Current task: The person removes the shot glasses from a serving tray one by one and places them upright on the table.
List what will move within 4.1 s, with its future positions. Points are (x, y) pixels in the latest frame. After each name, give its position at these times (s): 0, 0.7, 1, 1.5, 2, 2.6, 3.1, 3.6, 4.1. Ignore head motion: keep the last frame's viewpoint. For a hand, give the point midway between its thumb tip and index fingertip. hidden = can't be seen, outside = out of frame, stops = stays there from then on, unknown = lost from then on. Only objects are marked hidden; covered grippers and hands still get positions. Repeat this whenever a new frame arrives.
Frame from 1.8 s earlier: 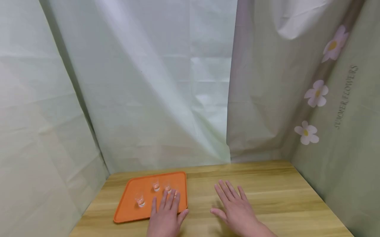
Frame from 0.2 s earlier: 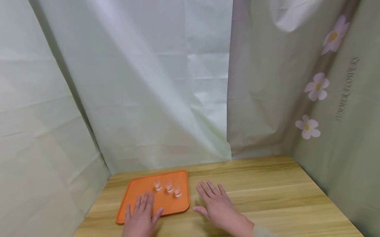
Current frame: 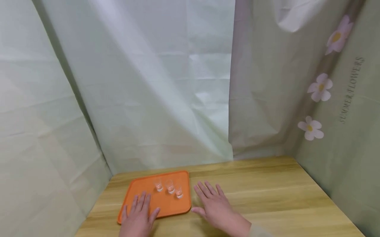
left hand: (147, 203) (140, 201) (137, 201) (132, 202) (127, 203) (125, 204) (125, 206) (125, 209) (125, 211)

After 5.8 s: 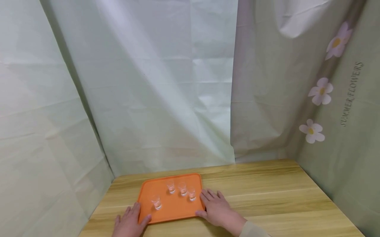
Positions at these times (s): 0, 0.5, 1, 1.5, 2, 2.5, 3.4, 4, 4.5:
orange serving tray: (170, 198) (176, 198) (181, 197) (188, 196) (194, 197) (199, 198) (206, 197) stops
left hand: (139, 211) (145, 210) (149, 210) (156, 209) (162, 210) (167, 210) (173, 210) stops

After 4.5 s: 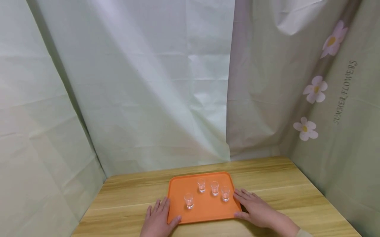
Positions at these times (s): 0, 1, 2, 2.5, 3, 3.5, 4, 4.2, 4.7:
clear shot glass: (226, 196) (226, 196) (226, 195) (226, 194) (226, 195) (228, 194) (236, 187) (239, 185) (244, 181)
left hand: (168, 210) (161, 206) stops
right hand: (227, 207) (223, 189) (217, 194) (218, 196) (218, 197) (220, 195) (228, 187) (230, 184) (236, 179)

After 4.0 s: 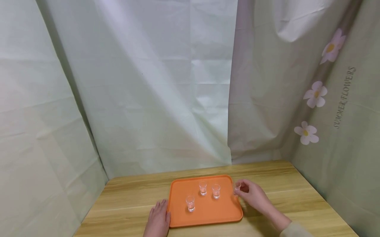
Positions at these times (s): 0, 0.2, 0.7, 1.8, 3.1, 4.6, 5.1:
clear shot glass: (237, 190) (240, 187) (245, 184) stops
clear shot glass: (216, 192) (216, 192) (216, 192) (216, 192) (216, 192) (217, 193) (224, 190)
right hand: (229, 190) (232, 187) (237, 181) (237, 183) (213, 187) (209, 194) (216, 191)

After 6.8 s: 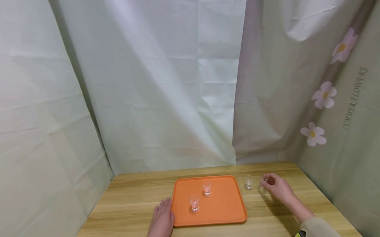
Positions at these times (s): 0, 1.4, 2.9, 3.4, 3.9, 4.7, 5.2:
right hand: (256, 181) (254, 182) (217, 179) (204, 183) (201, 185) (198, 187) (198, 189)

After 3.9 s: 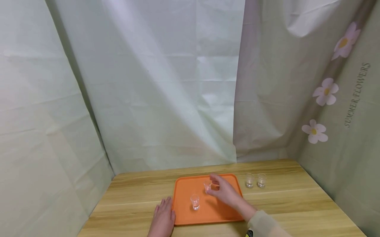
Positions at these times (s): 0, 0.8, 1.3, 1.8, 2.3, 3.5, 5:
clear shot glass: (207, 188) (207, 188) (207, 188) (210, 187) (216, 186) (240, 188) (255, 192)
right hand: (201, 184) (199, 186) (199, 188) (202, 188) (207, 186) (231, 184) (246, 190)

